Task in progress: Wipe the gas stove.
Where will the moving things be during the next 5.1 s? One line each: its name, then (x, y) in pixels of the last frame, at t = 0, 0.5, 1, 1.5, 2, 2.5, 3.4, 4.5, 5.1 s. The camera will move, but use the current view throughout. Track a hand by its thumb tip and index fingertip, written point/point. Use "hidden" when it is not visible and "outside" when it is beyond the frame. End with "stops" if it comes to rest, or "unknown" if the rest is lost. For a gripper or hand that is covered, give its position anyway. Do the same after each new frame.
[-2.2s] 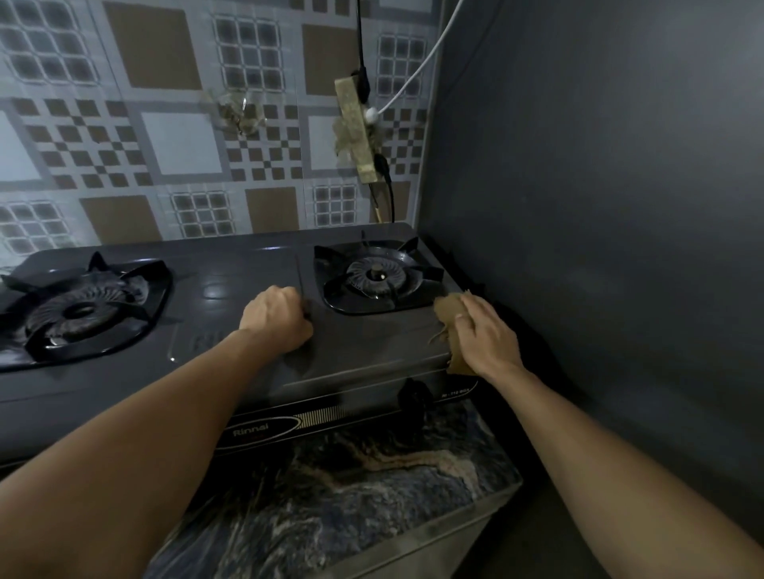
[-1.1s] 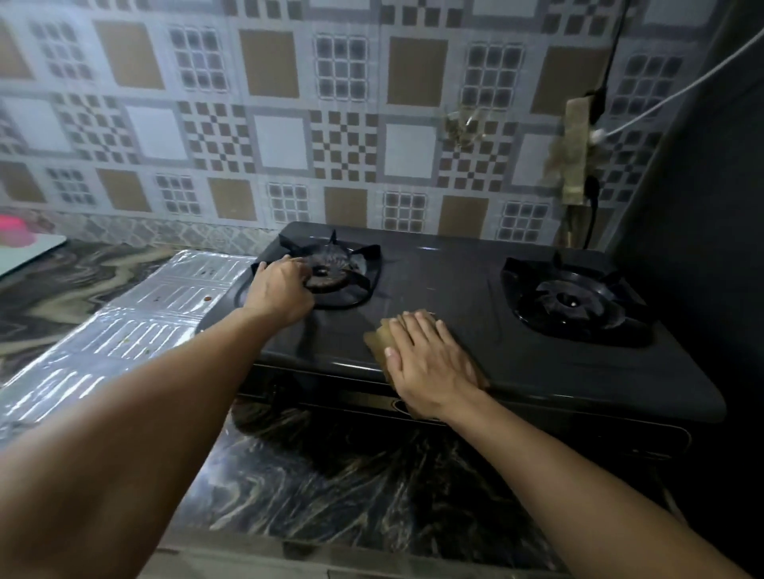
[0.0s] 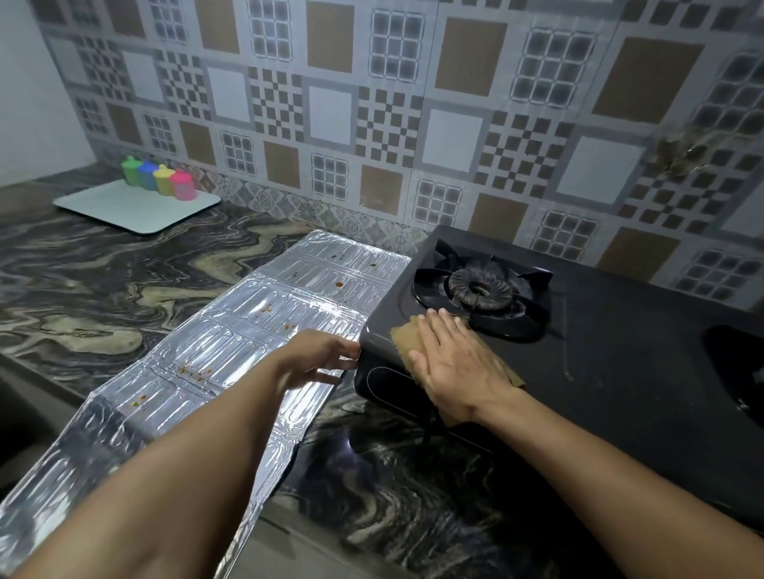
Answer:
brown cleaning cloth: (427, 352) (382, 352) (410, 351) (615, 415) outside outside outside (757, 425) (595, 410)
left hand: (354, 353)/(366, 358) (324, 394)/(363, 363) (342, 357)/(356, 355) (509, 348)/(489, 310) (741, 481)/(677, 383) outside/(689, 389) outside/(697, 383) (706, 464)/(732, 459) (572, 354)/(577, 373)
right hand: (415, 350)/(422, 313) (347, 318)/(363, 333) (405, 369)/(401, 324) (608, 438)/(596, 382) outside outside outside outside (611, 401)/(590, 380)

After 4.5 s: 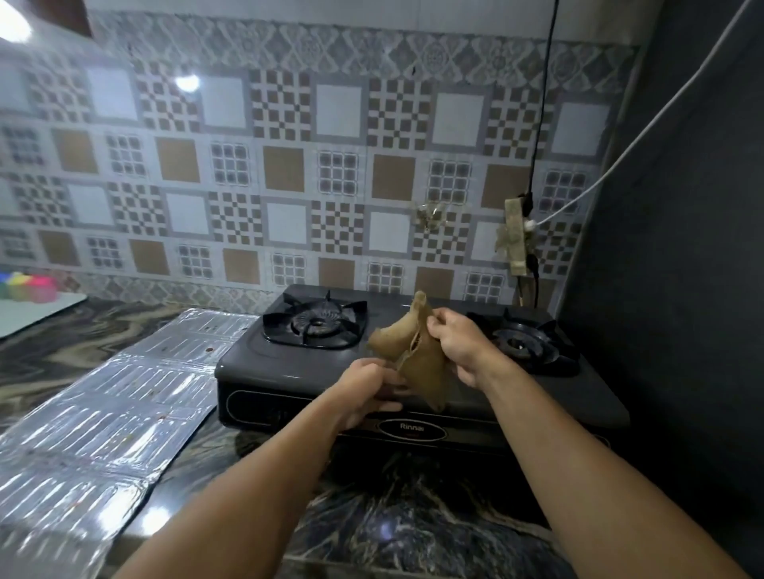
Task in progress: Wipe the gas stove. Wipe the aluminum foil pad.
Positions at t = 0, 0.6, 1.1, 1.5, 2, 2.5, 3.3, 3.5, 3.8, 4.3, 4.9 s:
brown cleaning cloth: (415, 351) (341, 369) (248, 379) (181, 376) (82, 463) (70, 480) (72, 508) outside (55, 535) outside outside
aluminum foil pad: (107, 418) (107, 418) (107, 418) (107, 418) (77, 442) (80, 435) (122, 420) (121, 425) (108, 426) stops
left hand: (401, 382)/(413, 375) (316, 335)/(316, 344) (217, 345)/(211, 353) (54, 439)/(56, 441) outside outside outside outside outside outside outside
right hand: (426, 317)/(414, 323) (353, 362)/(348, 356) (261, 348)/(235, 357) (175, 366)/(170, 366) (55, 488)/(79, 468) (64, 496)/(62, 479) (78, 521)/(51, 518) (64, 578)/outside (61, 544)/(39, 549) (92, 555)/outside outside

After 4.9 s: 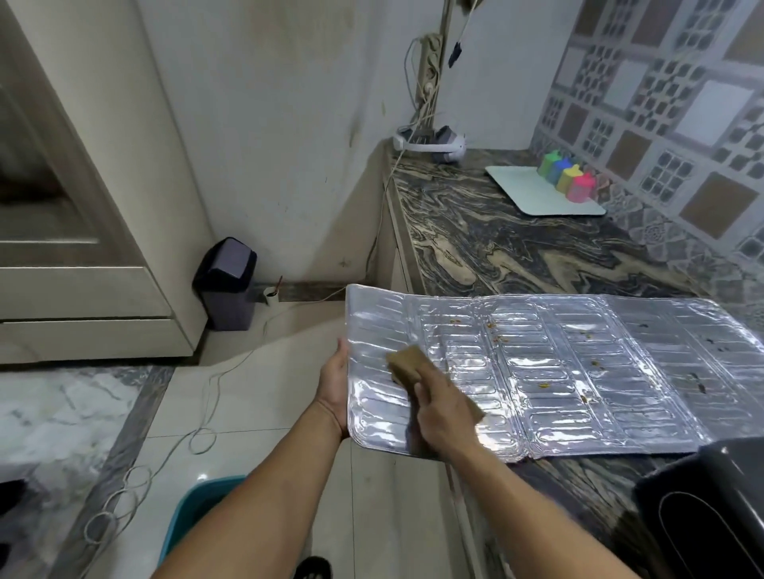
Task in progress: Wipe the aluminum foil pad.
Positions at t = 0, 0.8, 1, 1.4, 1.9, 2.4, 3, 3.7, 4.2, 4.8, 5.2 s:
brown cleaning cloth: (423, 377) (481, 363) (424, 354) (404, 354) (485, 334) (463, 314) (461, 302) (446, 289) (382, 304) (373, 324) (492, 344)
aluminum foil pad: (549, 374) (543, 370) (531, 363) (531, 364) (534, 358) (527, 349) (527, 351) (525, 352) (525, 348) (524, 347) (538, 354)
left hand: (346, 334)/(396, 346) (339, 314)/(390, 329) (348, 311)/(398, 323) (360, 306)/(391, 319) (356, 299)/(391, 305) (359, 293)/(386, 298) (364, 295)/(381, 306) (347, 296)/(385, 307) (360, 299)/(381, 303) (346, 297)/(375, 300) (367, 325)/(377, 327)
right hand: (419, 385)/(414, 369) (468, 363)/(467, 361) (416, 356)/(413, 343) (413, 366)/(403, 352) (481, 333)/(485, 334) (456, 313)/(453, 313) (465, 304)/(458, 312) (449, 293)/(444, 293) (385, 301)/(379, 297) (380, 328)/(371, 318) (491, 352)/(486, 351)

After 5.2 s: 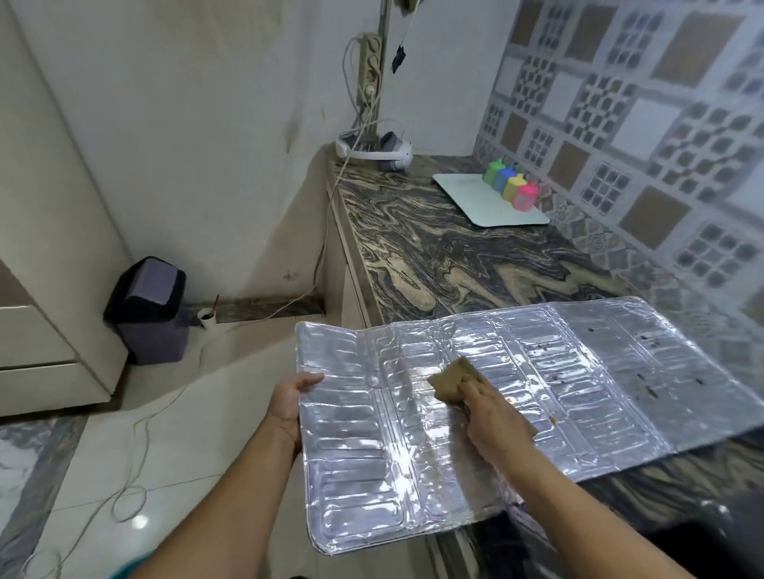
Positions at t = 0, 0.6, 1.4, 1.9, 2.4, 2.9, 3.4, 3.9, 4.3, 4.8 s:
brown cleaning cloth: (468, 389) (480, 431) (496, 432) (479, 413) (563, 409) (566, 391) (514, 406) (532, 387) (524, 387) (600, 405)
aluminum foil pad: (519, 400) (522, 422) (502, 405) (492, 375) (496, 383) (494, 365) stops
left hand: (325, 380)/(338, 383) (450, 443)/(425, 386) (442, 448)/(413, 375) (431, 429)/(410, 346) (454, 430)/(429, 350) stops
right hand: (467, 397)/(461, 394) (478, 446)/(468, 417) (491, 445)/(489, 419) (478, 423)/(474, 395) (555, 416)/(561, 399) (565, 405)/(563, 388) (606, 391)/(608, 382) (512, 395)/(518, 368) (499, 388)/(507, 363) (572, 393)/(594, 379)

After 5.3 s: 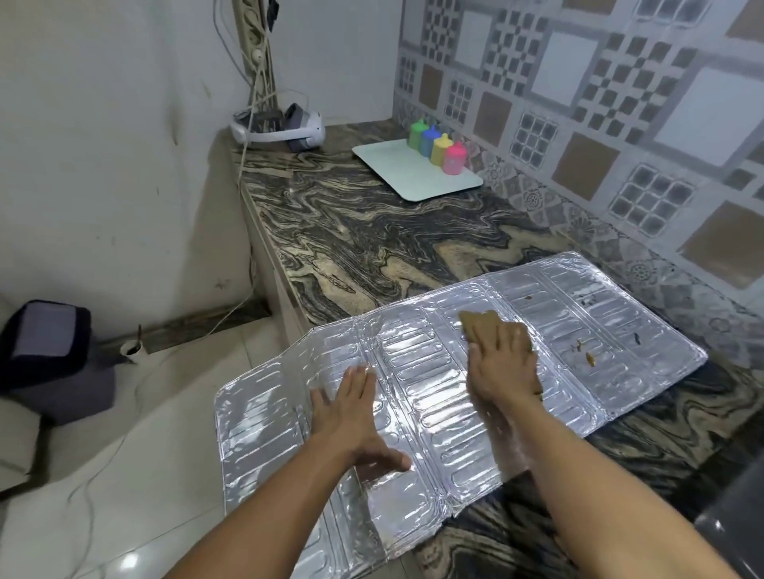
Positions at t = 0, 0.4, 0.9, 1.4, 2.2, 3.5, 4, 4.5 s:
brown cleaning cloth: (497, 340) (421, 334) (397, 347) (408, 356) (425, 399) (537, 396) (517, 397) (518, 382)
aluminum foil pad: (448, 388) (448, 388) (448, 388) (448, 388) (447, 390) (421, 399) (386, 412) (389, 406)
left hand: (410, 463)/(365, 364) (410, 461)/(358, 361) (411, 460)/(356, 360) (409, 459)/(348, 361) (395, 463)/(346, 360) (413, 466)/(381, 361) (428, 453)/(403, 349) (430, 452)/(404, 348)
right hand: (476, 343)/(487, 318) (406, 343)/(402, 316) (386, 353)/(375, 335) (391, 368)/(391, 341) (407, 426)/(396, 393) (504, 397)/(524, 361) (484, 400)/(513, 367) (491, 383)/(503, 354)

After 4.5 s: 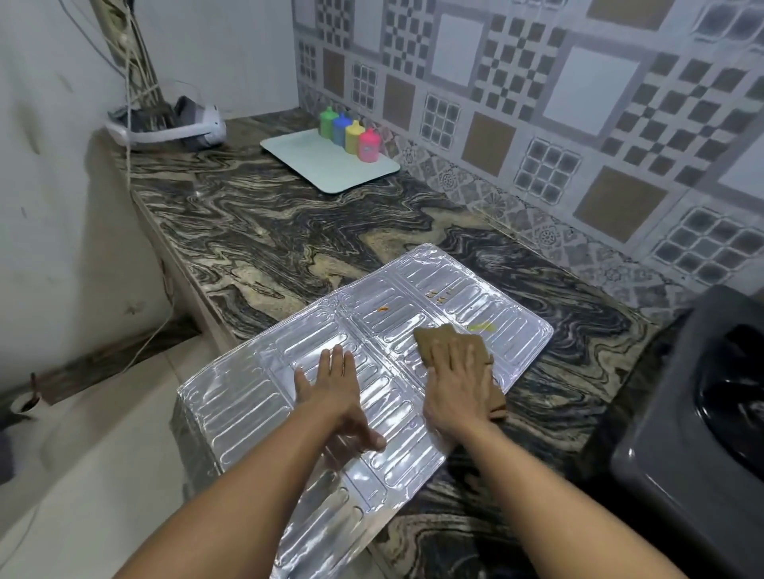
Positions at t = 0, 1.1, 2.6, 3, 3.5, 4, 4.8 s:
brown cleaning cloth: (457, 361) (501, 338) (418, 317) (414, 306) (427, 293) (416, 283) (406, 313)
left hand: (384, 447)/(344, 348) (394, 386)/(340, 317) (388, 388)/(329, 314) stops
right hand: (433, 366)/(440, 335) (452, 338)/(473, 315) (409, 316)/(391, 301) (401, 306)/(386, 292) (417, 297)/(404, 277) (413, 294)/(394, 270) (414, 291)/(414, 277)

